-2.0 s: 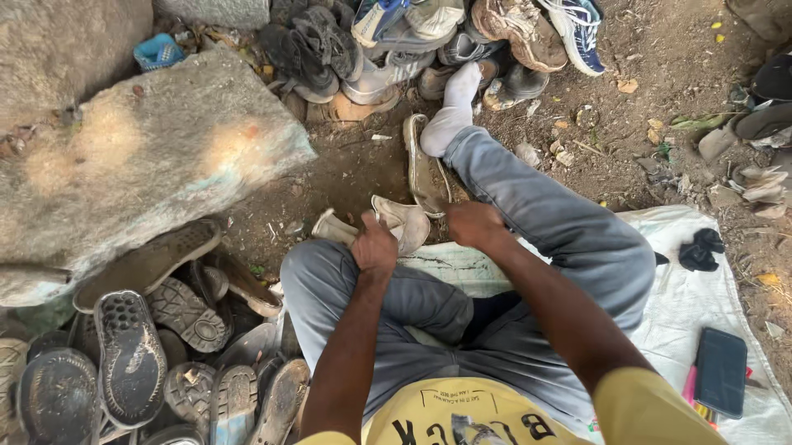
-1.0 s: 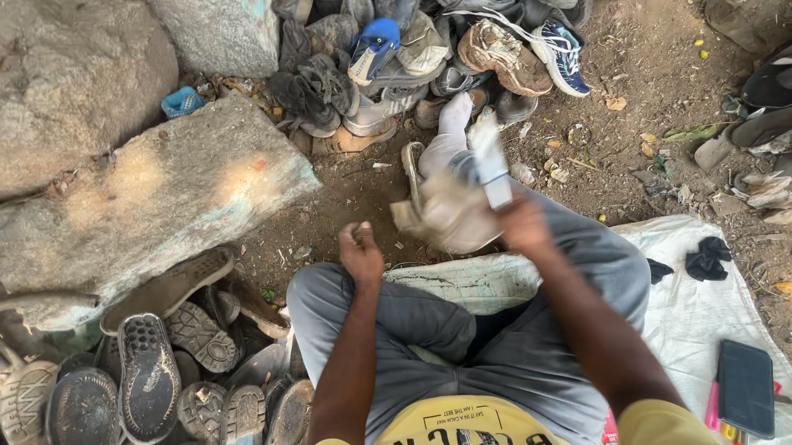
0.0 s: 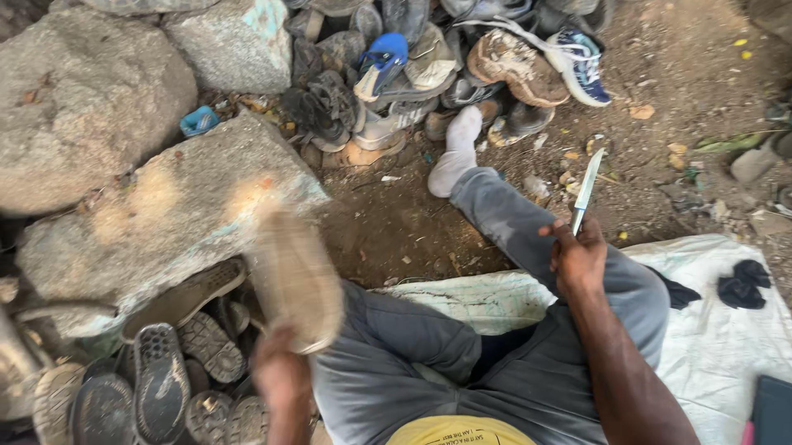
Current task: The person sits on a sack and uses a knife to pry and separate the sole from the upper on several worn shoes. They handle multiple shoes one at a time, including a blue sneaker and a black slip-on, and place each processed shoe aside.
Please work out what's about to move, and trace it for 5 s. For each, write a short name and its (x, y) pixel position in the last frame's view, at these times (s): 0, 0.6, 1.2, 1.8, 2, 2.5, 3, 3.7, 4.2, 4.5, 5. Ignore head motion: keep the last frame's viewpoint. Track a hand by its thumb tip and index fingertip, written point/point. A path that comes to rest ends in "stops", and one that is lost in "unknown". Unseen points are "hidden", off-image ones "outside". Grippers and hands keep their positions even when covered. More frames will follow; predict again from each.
knife: (587, 192) (494, 205) (491, 212) (495, 221) (496, 218) (430, 243) (404, 233) (414, 245) (412, 249) (412, 252) (428, 265)
black slip-on shoe upper: (334, 105) (334, 105) (366, 97) (394, 218) (398, 220) (401, 200) (396, 199) (397, 202) (401, 202) (399, 203) (410, 210)
bright blue sneaker: (381, 64) (381, 64) (374, 59) (395, 88) stops
left hand: (300, 338)/(291, 322) (422, 160)/(414, 149) (394, 84)/(388, 78) (393, 253)/(368, 230) (384, 255)/(377, 247) (397, 235)/(396, 233) (398, 241)/(398, 234) (392, 242)/(391, 236) (400, 238)/(394, 231) (406, 242)/(400, 234) (427, 245)/(425, 241)
right hand: (558, 220)/(567, 212) (493, 233)/(504, 214) (490, 235)/(500, 218) (489, 238)/(500, 217) (491, 239)/(502, 218) (446, 261)/(453, 254) (413, 244)/(419, 232) (428, 266)/(429, 247) (413, 254)/(417, 248) (411, 259)/(413, 255) (423, 276)/(427, 272)

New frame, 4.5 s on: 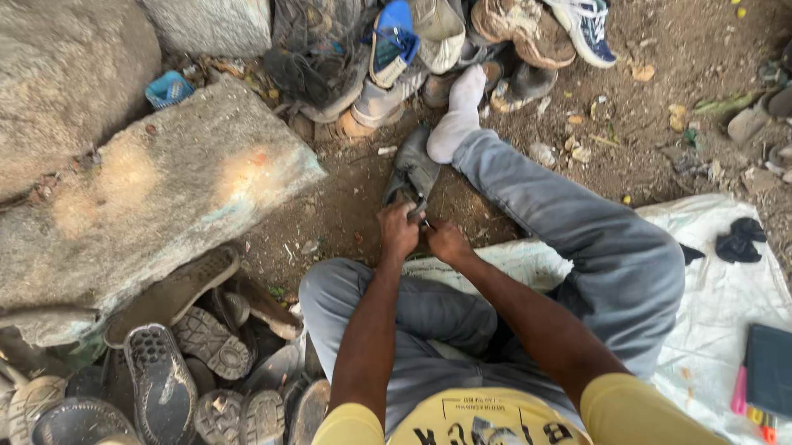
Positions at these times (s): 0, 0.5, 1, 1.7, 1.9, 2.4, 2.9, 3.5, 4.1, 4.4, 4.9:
knife: (427, 222) (446, 236) (467, 259) (491, 241) (486, 250) (464, 254) (462, 243) (460, 230) (443, 195) (439, 203) (436, 231)
black slip-on shoe upper: (412, 171) (427, 179) (443, 183) (469, 180) (465, 182) (458, 179) (470, 177) (470, 175) (418, 189) (415, 189) (411, 196)
black shoe sole with pale rim: hidden hidden hidden hidden hidden hidden hidden (479, 215) (433, 182) (428, 194) (427, 195)
left hand: (423, 213)/(414, 205) (446, 215)/(442, 211) (470, 210)/(470, 205) (493, 199)/(494, 197) (485, 194)/(486, 194) (477, 192)/(477, 194) (498, 188)/(499, 189) (461, 201)/(458, 198) (433, 186)/(423, 195) (428, 183)/(424, 193) (412, 188)/(414, 189)
right hand: (427, 231)/(428, 226) (443, 249)/(445, 243) (466, 269)/(469, 265) (482, 249)/(480, 254) (484, 258)/(488, 256) (453, 253)/(453, 250) (448, 233)/(448, 221) (455, 247)/(457, 250) (444, 205)/(446, 206) (440, 214)/(445, 210) (438, 242)/(444, 239)

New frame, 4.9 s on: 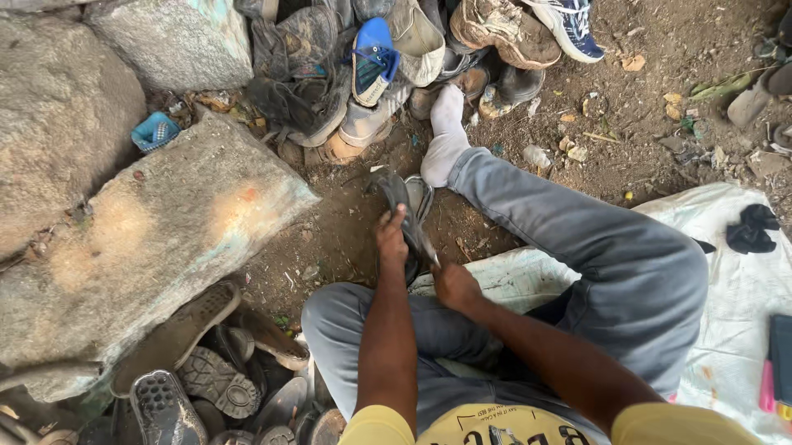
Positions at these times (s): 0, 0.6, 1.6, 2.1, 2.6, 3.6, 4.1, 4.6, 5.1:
knife: (428, 248) (429, 265) (454, 238) (461, 261) (448, 274) (446, 228) (431, 208) (432, 186) (784, 36)
black slip-on shoe upper: (398, 216) (395, 205) (407, 193) (405, 197) (404, 200) (381, 206) (375, 193) (379, 192) (383, 195)
black shoe sole with pale rim: (417, 210) (418, 212) (424, 194) (424, 199) (423, 195) stops
gray-brown insole: hidden hidden hidden hidden hidden (417, 195) (417, 195) (419, 196) outside
left hand: (401, 206)/(402, 207) (406, 203)/(394, 198) (423, 194)/(413, 213) (416, 193)/(412, 214) (408, 190)/(409, 209) (376, 208)/(380, 225) (397, 197)/(383, 185) (397, 191)/(378, 181) (400, 189)/(376, 180)
right hand: (431, 260)/(437, 255) (434, 282)/(439, 276) (461, 253)/(464, 249) (466, 274)/(470, 267) (455, 295)/(460, 290) (450, 258)/(459, 244) (433, 228)/(446, 220) (438, 206)/(448, 203) (591, 105)/(603, 94)

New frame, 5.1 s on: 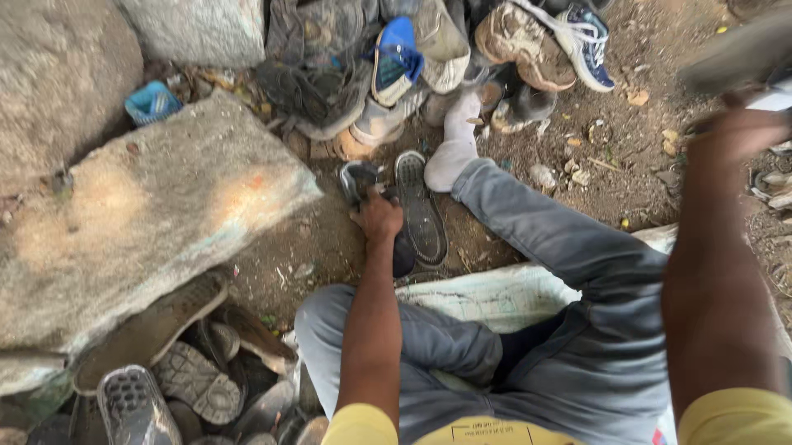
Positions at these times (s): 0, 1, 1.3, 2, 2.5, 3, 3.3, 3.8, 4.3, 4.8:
knife: (770, 99) (417, 226) (420, 234) (427, 253) (449, 236) (416, 222) (715, 73) (588, 173) (519, 202) (476, 211)
black slip-on shoe upper: (377, 204) (377, 210) (375, 211) (371, 216) (386, 236) (407, 261) (616, 127) hidden hidden hidden
black shoe sole with pale rim: (421, 208) (421, 208) (421, 208) (421, 208) (421, 208) (421, 208) (421, 208) (413, 205) outside hidden
left hand: (395, 199)/(371, 188) (389, 202)/(383, 198) (385, 204)/(379, 200) (375, 208)/(368, 206) (360, 211)/(349, 213) (367, 226)/(365, 225) (393, 218)/(385, 226) (400, 222)/(393, 227) outside (330, 136)/(319, 125)
right hand: (588, 139)/(600, 130) (422, 238)/(420, 216) (415, 233)/(409, 213) (439, 274)/(442, 270) (450, 272)/(456, 257) (428, 257)/(436, 227) (540, 186)/(555, 164) (510, 221)/(518, 211) (504, 240)/(515, 221) (474, 244)/(481, 222)

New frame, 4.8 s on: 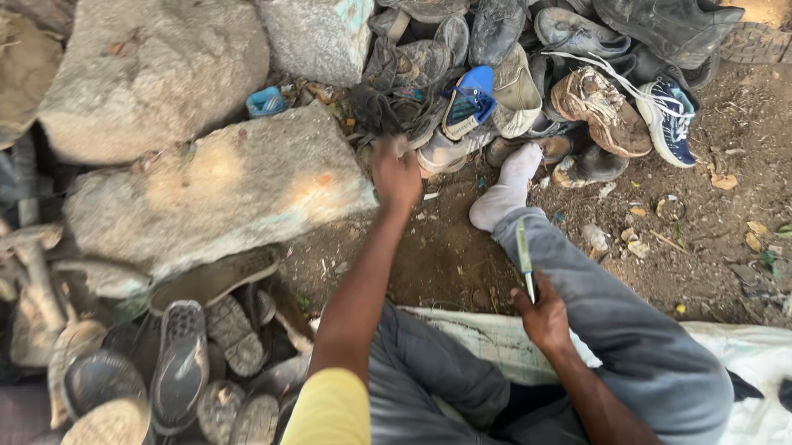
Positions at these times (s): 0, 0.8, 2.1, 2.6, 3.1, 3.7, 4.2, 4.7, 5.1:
knife: (525, 260) (511, 260) (453, 230) (474, 266) (467, 277) (457, 264) (451, 292) (466, 288) (487, 314)
small dark gray shoe: (375, 111) (376, 100) (456, 241) (461, 241) (463, 238) (462, 234) (467, 241) (467, 246) (484, 260)
left hand: (406, 157)/(399, 146) (395, 149)/(374, 150) (456, 262)/(454, 254) (456, 256)/(451, 250) (456, 256)/(450, 247) (454, 250)/(448, 240) (460, 252)/(454, 239) (475, 279)/(464, 266) (495, 285)/(487, 279)
right hand: (514, 291)/(527, 272) (507, 289)/(519, 267) (471, 269)/(473, 242) (488, 300)/(490, 274) (476, 292)/(475, 286) (459, 282)/(460, 275) (446, 299)/(450, 291) (465, 300)/(464, 291) (484, 327)/(488, 315)

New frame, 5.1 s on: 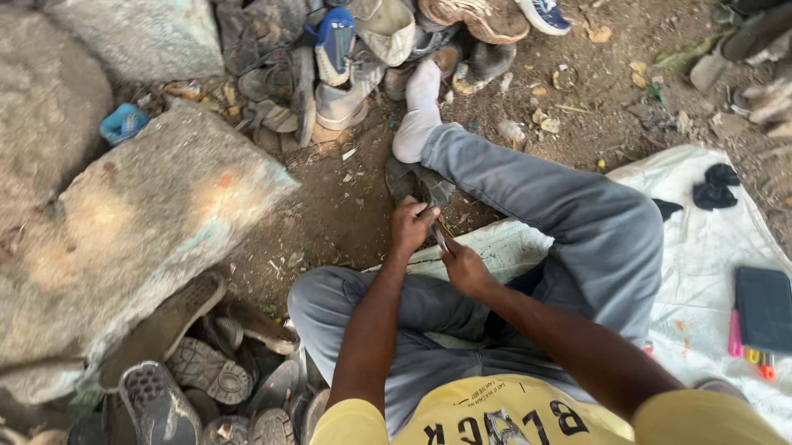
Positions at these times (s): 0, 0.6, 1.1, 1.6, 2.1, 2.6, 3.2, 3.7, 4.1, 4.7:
knife: (442, 237) (445, 244) (444, 226) (437, 225) (442, 234) (423, 192) (421, 205) (408, 214) (404, 243) (419, 234)
small dark gray shoe: (417, 188) (425, 185) (426, 179) (430, 181) (434, 187) (403, 182) (402, 190) (402, 182) (401, 192) (391, 175)
left hand: (438, 208)/(430, 206) (442, 195)/(443, 193) (434, 182)/(435, 180) (439, 198)/(447, 189) (441, 205)/(429, 202) (415, 178)/(401, 173) (402, 175)/(399, 177) (395, 171)/(393, 170) (392, 184)/(385, 179) (405, 198)/(393, 198)
right hand: (443, 250)/(444, 238) (444, 256)/(450, 237) (438, 244)/(439, 232) (430, 231)/(430, 225) (439, 245)/(443, 232) (427, 200)/(437, 209) (422, 218)/(430, 215) (411, 232)/(417, 237) (416, 265)/(418, 254) (423, 246)/(428, 234)

